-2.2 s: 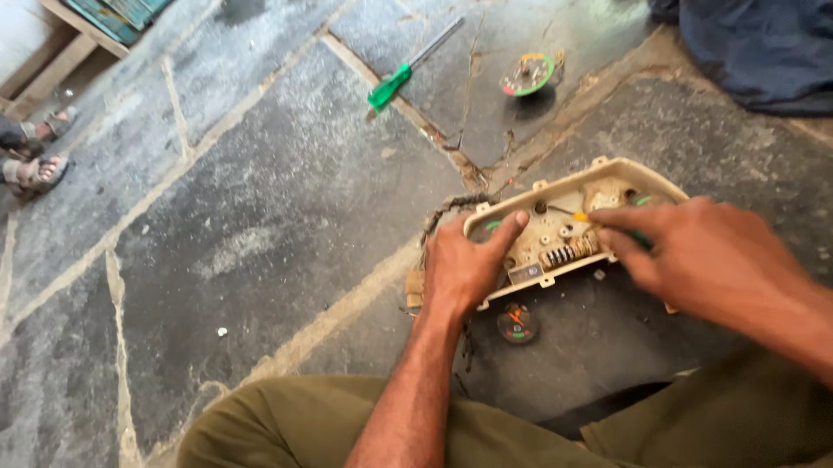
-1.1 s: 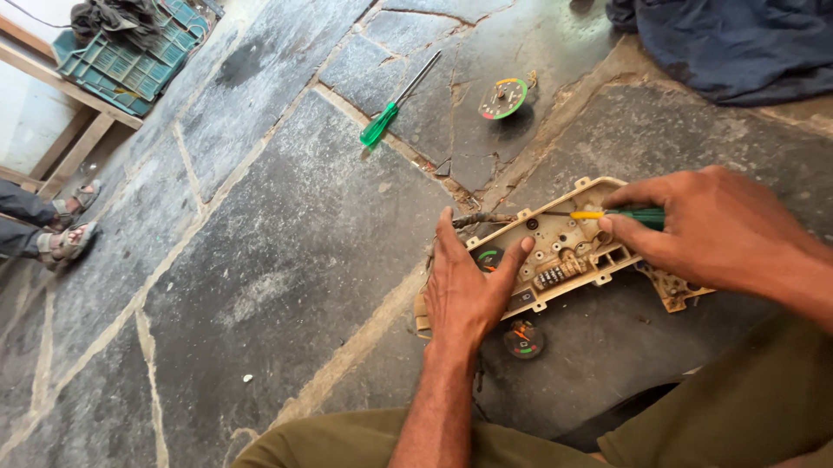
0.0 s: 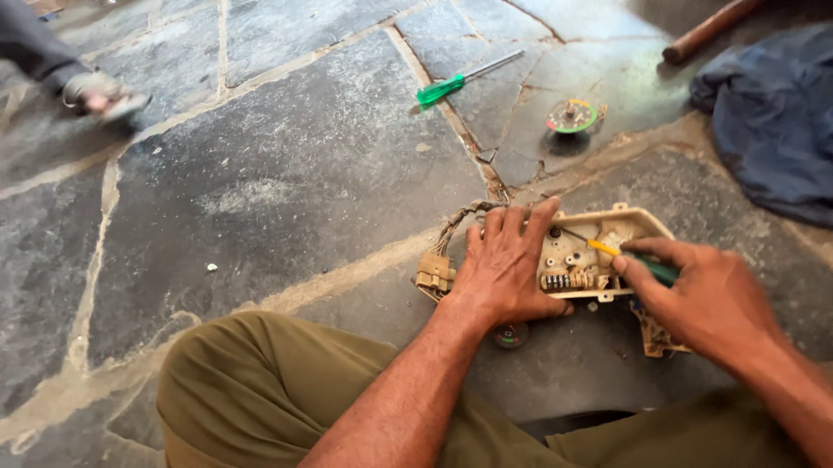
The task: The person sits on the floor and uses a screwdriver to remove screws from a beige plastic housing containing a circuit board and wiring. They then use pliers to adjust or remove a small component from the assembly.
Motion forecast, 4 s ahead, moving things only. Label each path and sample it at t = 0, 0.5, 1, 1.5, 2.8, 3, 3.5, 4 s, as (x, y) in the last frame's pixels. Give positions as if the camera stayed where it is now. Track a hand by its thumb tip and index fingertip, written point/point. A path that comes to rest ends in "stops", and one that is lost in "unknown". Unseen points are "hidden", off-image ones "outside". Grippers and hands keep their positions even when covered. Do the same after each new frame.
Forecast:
green-handled screwdriver with yellow sleeve: (620, 254) (616, 254) (617, 246) (624, 249) (656, 240) (643, 257) (622, 268) (599, 261)
left hand: (563, 315)/(550, 199) (555, 309)/(547, 201) (557, 310)/(546, 201) (558, 313)/(549, 201) (566, 311)/(550, 194) (563, 307)/(546, 190) (564, 307)/(538, 201) (559, 300)/(537, 209)
right hand: (619, 264)/(637, 246) (617, 269)/(632, 247) (621, 266)/(637, 249) (623, 263)/(642, 246) (654, 248)/(670, 241) (643, 259)/(654, 246) (624, 277)/(639, 257) (609, 266)/(630, 263)

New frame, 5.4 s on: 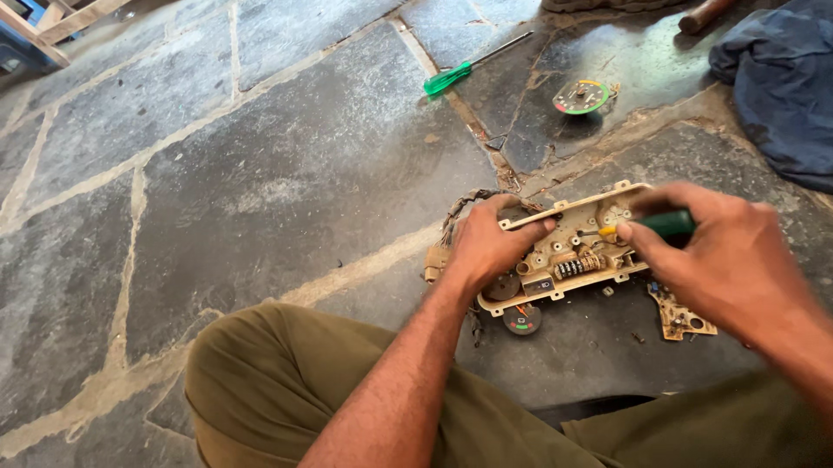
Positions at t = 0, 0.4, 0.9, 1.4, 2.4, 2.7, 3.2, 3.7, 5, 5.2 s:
green-handled screwdriver with yellow sleeve: (622, 230) (632, 254) (621, 250) (603, 242) (598, 246) (603, 245) (606, 246) (608, 245) (603, 235) (610, 227)
left hand: (552, 227)/(521, 206) (560, 221)/(521, 212) (558, 215)/(534, 228) (556, 211)/(533, 235) (558, 211)/(535, 239) (566, 216)/(535, 241) (578, 225)/(523, 244) (580, 224)/(521, 241) (573, 217)/(521, 235) (573, 219)/(520, 238)
right hand: (625, 230)/(641, 207) (643, 276)/(633, 238) (630, 271)/(629, 247) (616, 263)/(615, 246) (612, 263)/(620, 264) (621, 260)/(608, 249) (650, 259)/(622, 247) (615, 251)/(613, 240) (612, 240)/(601, 227) (614, 220)/(626, 229)

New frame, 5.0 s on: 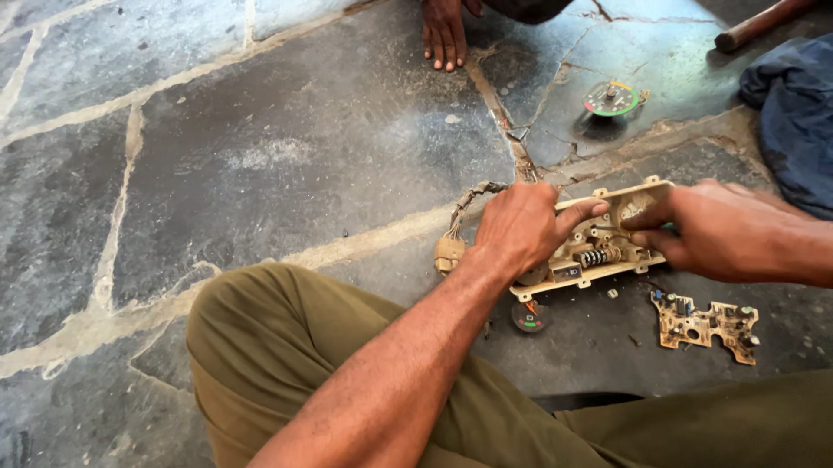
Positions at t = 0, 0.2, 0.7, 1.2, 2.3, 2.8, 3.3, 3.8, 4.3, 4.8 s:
green-handled screwdriver with yellow sleeve: (627, 234) (631, 228) (623, 237) (628, 244) (643, 242) (632, 227) (651, 228) (644, 225) stops
right hand: (636, 239)/(625, 226) (637, 221)/(645, 232) (682, 262)/(629, 230) (644, 268)/(631, 241) (677, 279)/(654, 240) (649, 225)/(652, 220) (673, 248)/(670, 221) (677, 210)/(676, 226) (661, 255)/(670, 222) (664, 202)/(674, 243)

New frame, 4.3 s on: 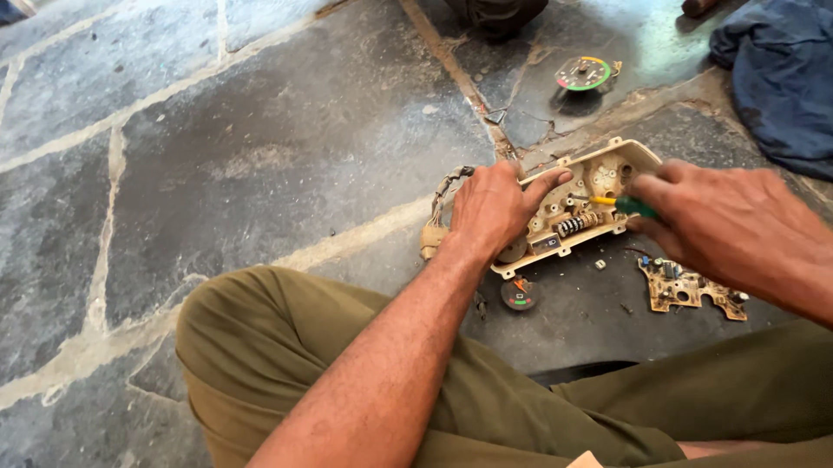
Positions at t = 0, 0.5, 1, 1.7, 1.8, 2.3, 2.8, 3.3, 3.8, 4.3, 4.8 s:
green-handled screwdriver with yellow sleeve: (618, 203) (621, 201) (611, 199) (615, 198) (615, 198) (616, 203) (621, 208) (622, 205) (635, 204) (635, 209) (622, 207)
left hand: (569, 176)/(514, 195) (572, 178)/(517, 199) (571, 178)/(516, 199) (569, 170)/(517, 199) (570, 169)/(518, 195) (565, 172)/(521, 191) (567, 173)/(522, 193) (566, 173)/(523, 184) (569, 172)/(530, 193) stops
right hand: (638, 227)/(646, 194) (639, 175)/(653, 215) (633, 218)/(630, 189) (622, 215)/(639, 184) (629, 218)/(645, 192) (628, 197)/(652, 193) (623, 224)/(650, 187) (638, 219)/(658, 211) (673, 192)/(665, 229) (670, 206)/(661, 239) (628, 227)/(646, 206)

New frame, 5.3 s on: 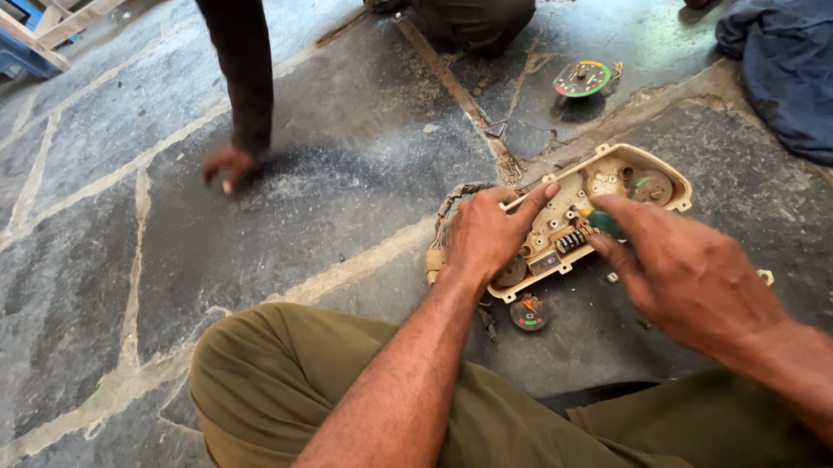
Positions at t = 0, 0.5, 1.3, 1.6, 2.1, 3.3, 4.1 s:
green-handled screwdriver with yellow sleeve: (594, 217) (573, 231) (643, 206) (646, 209) (594, 225) (612, 222) (632, 196)
left hand: (557, 192)/(525, 207) (569, 203)/(528, 211) (561, 192)/(529, 223) (566, 196)/(532, 219) (560, 189)/(526, 215) (554, 186)/(529, 216) (562, 196)/(526, 226)
right hand: (601, 249)/(600, 199) (547, 285)/(556, 248) (703, 172)/(681, 205) (715, 171)/(688, 211) (627, 266)/(599, 237) (638, 214)/(657, 224) (669, 163)/(692, 189)

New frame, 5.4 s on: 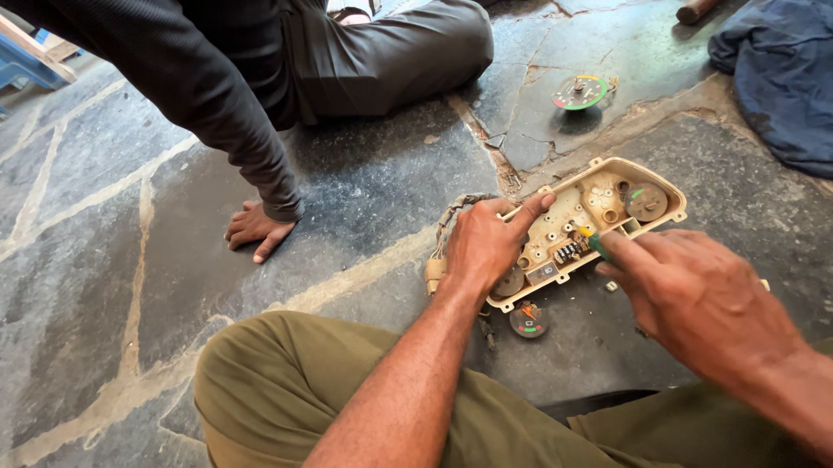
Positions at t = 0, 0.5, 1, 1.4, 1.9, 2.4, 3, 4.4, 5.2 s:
green-handled screwdriver with yellow sleeve: (594, 239) (631, 218) (602, 232) (601, 211) (703, 148) (653, 135) (616, 171) (670, 152) (641, 169)
left hand: (552, 199)/(525, 228) (552, 200)/(524, 228) (551, 200)/(524, 229) (551, 201)/(525, 229) (559, 198)/(516, 205) (559, 177)/(529, 162) (539, 157)/(540, 149) (511, 154)/(496, 128) (522, 163)/(516, 142)
right hand: (612, 276)/(612, 245) (669, 196)/(711, 240) (613, 253)/(646, 234) (639, 234)/(652, 205) (805, 129)/(769, 171) (734, 157)/(715, 147) (687, 188)/(672, 173) (750, 145)/(730, 182) (727, 160)/(710, 181)

